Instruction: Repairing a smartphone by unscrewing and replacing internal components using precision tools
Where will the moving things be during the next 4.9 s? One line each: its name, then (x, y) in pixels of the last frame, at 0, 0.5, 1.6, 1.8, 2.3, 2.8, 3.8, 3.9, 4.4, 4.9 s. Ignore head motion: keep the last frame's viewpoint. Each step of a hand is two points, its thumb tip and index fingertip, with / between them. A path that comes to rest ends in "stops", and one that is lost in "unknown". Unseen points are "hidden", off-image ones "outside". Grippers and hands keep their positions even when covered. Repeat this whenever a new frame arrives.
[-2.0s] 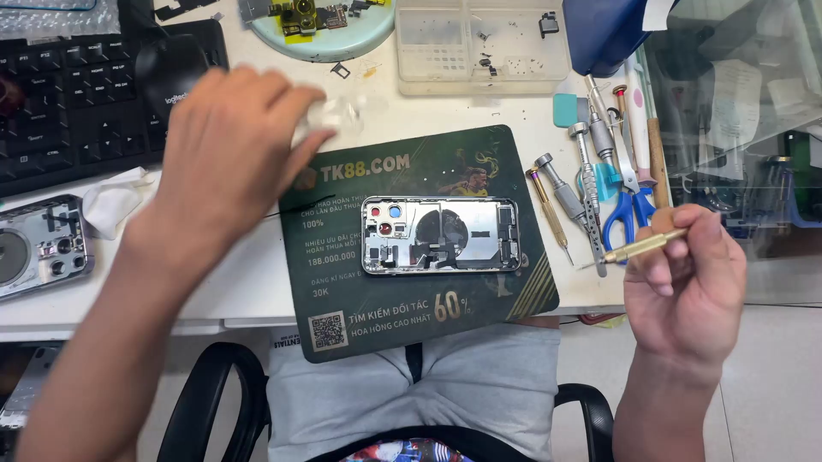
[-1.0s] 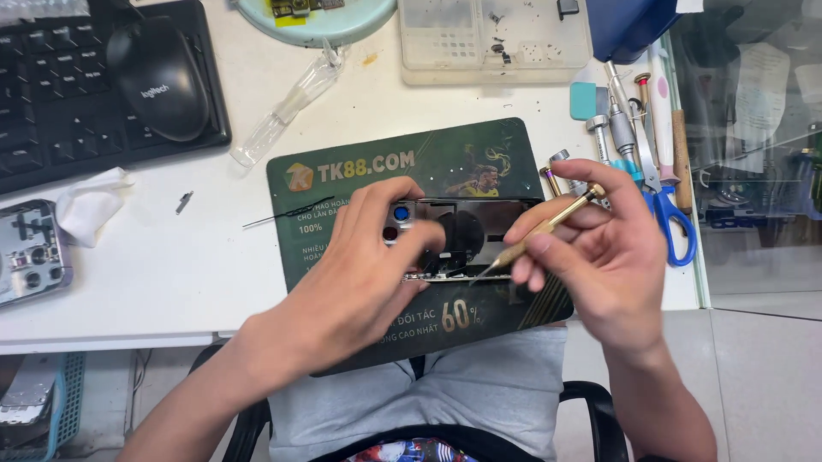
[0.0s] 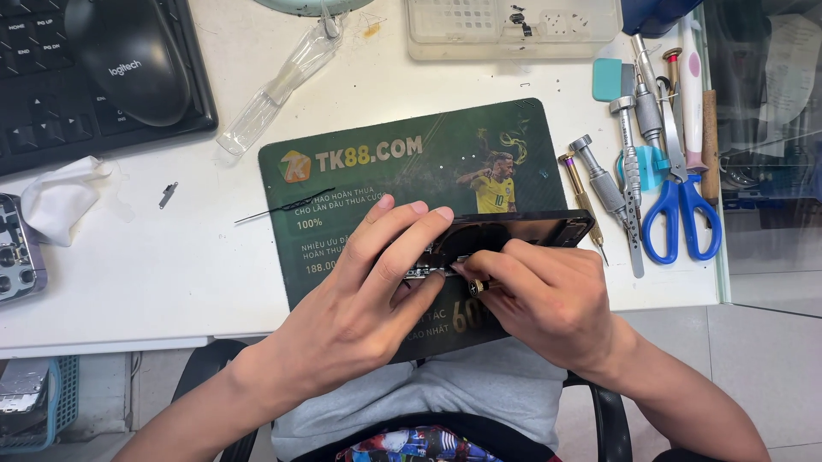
gold precision screwdriver: (474, 284) (479, 273) (518, 232) (512, 233) (505, 233) (487, 235) (463, 222) (465, 219) (464, 213) (467, 212)
left hand: (432, 279)/(428, 272) (434, 274)/(437, 263) (440, 272)/(440, 262) (440, 268)/(439, 258) (438, 264)/(439, 259) (434, 263)/(443, 258) (435, 264)/(437, 261) stops
right hand: (487, 253)/(474, 265) (482, 274)/(482, 257) (488, 249)/(544, 173) (484, 250)/(533, 180) (476, 249)/(526, 186) (458, 252)/(494, 193) (449, 206)/(443, 162) (458, 207)/(442, 157) (436, 209)/(441, 161) (431, 221)/(447, 163)

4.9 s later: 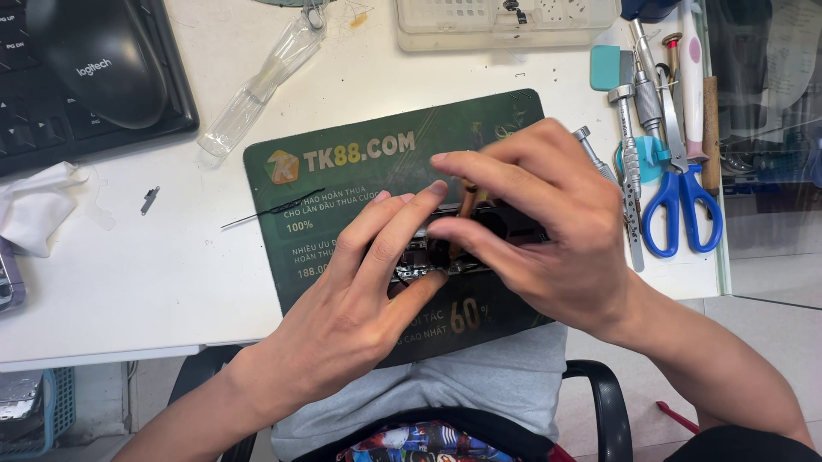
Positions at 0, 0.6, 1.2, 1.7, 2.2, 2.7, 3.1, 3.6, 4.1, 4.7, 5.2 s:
opened silver smartphone housing: (470, 240) (472, 241) (469, 243) (469, 244) (454, 239) (465, 258) (474, 278) (477, 296) (480, 321) (478, 317) (484, 342)
gold precision screwdriver: (464, 212) (466, 217) (464, 224) (463, 222) (610, 179) (528, 226) (539, 260) (550, 278) (547, 313) (543, 310) (550, 318)
left hand: (431, 263)/(429, 263) (433, 264)/(432, 264) (437, 265)/(430, 260) (438, 271)/(428, 263) (414, 295)/(421, 246) (425, 311)/(416, 220) (474, 367)/(395, 201) (483, 378)/(402, 212) (488, 413)/(404, 208) (480, 401)/(423, 209) (459, 432)/(434, 241)
right hand: (426, 222)/(442, 161) (430, 216)/(444, 170) (447, 202)/(445, 168) (437, 212)/(446, 158) (535, 234)/(555, 132) (492, 301)/(485, 170) (504, 331)/(489, 208) (503, 352)/(499, 223) (513, 389)/(497, 260) (505, 385)/(495, 255) (507, 409)/(509, 272)

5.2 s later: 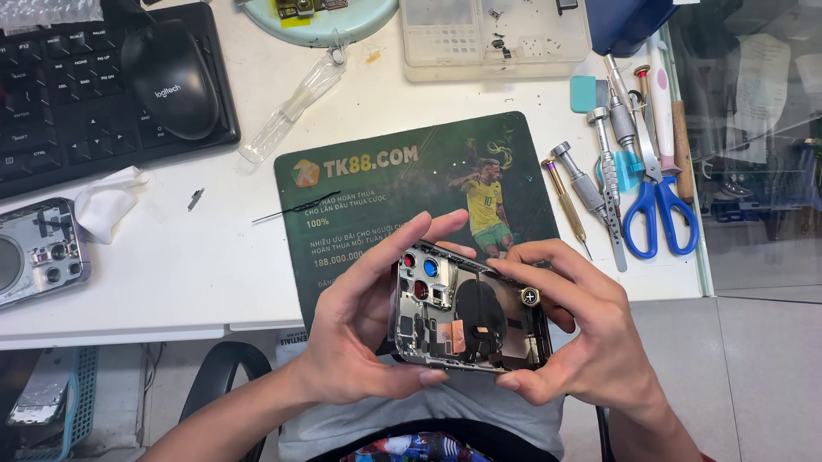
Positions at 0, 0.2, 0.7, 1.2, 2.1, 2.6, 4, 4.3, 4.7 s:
opened silver smartphone housing: (469, 313) (465, 314) (462, 325) (463, 325) (446, 260) (452, 259) (457, 273) stops
gold precision screwdriver: (530, 302) (527, 303) (532, 315) (541, 324) (595, 298) (623, 285) (776, 260) (576, 306) (623, 400)
small clear plastic parts bag: (293, 107) (293, 107) (293, 107) (293, 107) (293, 107) (293, 107) (326, 72) (474, 362) (526, 409)
left hand: (441, 375)/(424, 221) (441, 373)/(429, 245) (430, 392)/(417, 231) (433, 436)/(420, 215) (420, 309)/(408, 201) (423, 307)/(403, 205) (354, 85)/(334, 32) (483, 351)/(489, 290) (511, 396)/(497, 371)
right hand: (491, 381)/(496, 263) (483, 380)/(495, 263) (479, 394)/(502, 275) (472, 390)/(521, 276) (462, 304)/(473, 204) (604, 282)/(600, 250) (771, 268)/(723, 248) (508, 335)/(528, 262) (542, 352)/(524, 330)

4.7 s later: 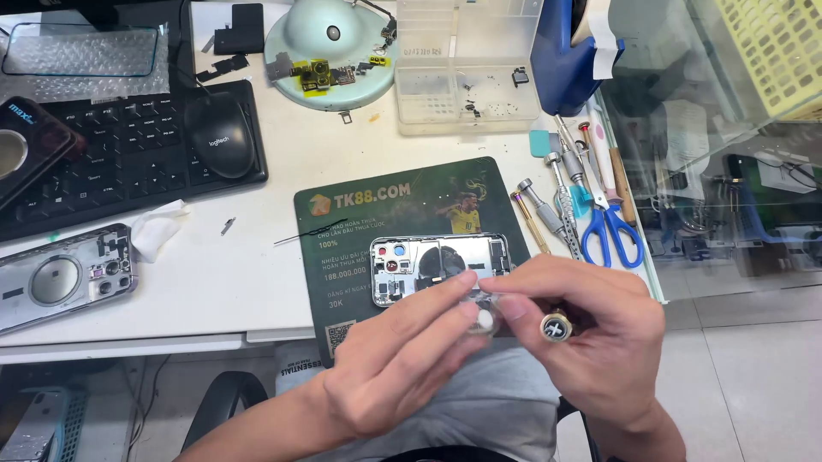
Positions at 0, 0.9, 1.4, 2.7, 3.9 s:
gold precision screwdriver: (556, 326) (543, 361) (619, 372) (518, 320) hidden
small clear plastic parts bag: (482, 312) (480, 351) (484, 356) (467, 345) (459, 315)
left hand: (482, 340)/(467, 307) (492, 360)/(480, 332) (503, 362)/(474, 349) (493, 355)/(452, 335) (483, 343)/(444, 332)
right hand: (499, 297)/(489, 288) (496, 322)/(492, 320) (748, 346)/(599, 322) (481, 343)/(494, 304) (472, 350)/(500, 300)

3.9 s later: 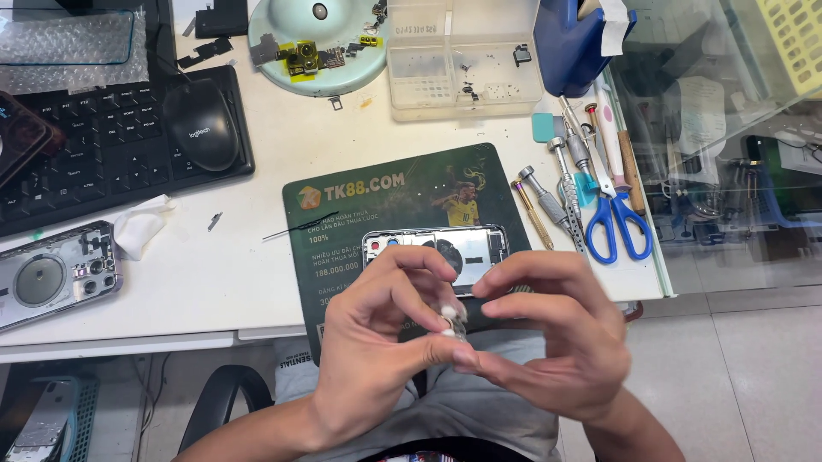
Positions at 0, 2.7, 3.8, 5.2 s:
left hand: (474, 351)/(432, 338) (421, 303)/(435, 253) (423, 295)/(428, 243) (424, 310)/(389, 195)
right hand: (463, 357)/(492, 304) outside/(798, 457) (452, 246)/(441, 224) (416, 238)/(413, 231)

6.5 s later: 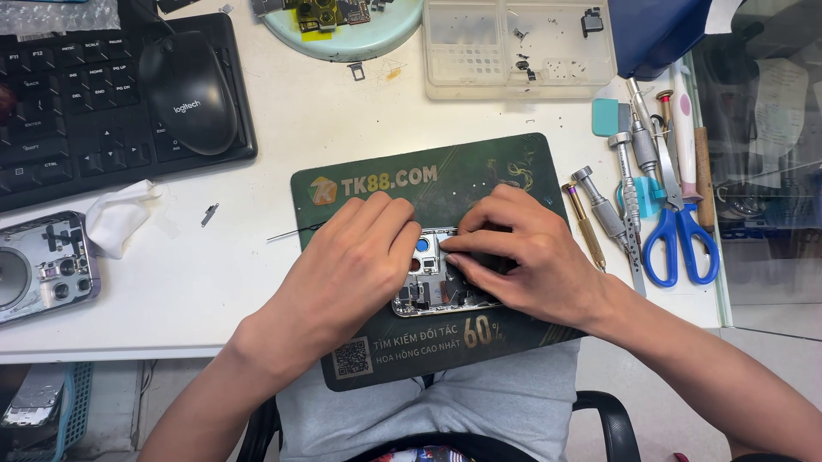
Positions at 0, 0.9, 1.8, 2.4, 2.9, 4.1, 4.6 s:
left hand: (382, 228)/(392, 256) (387, 226)/(394, 254) (389, 231)/(391, 258) (397, 249)/(390, 232) (421, 326)/(410, 203) (431, 326)/(406, 239) (399, 235)/(396, 240)

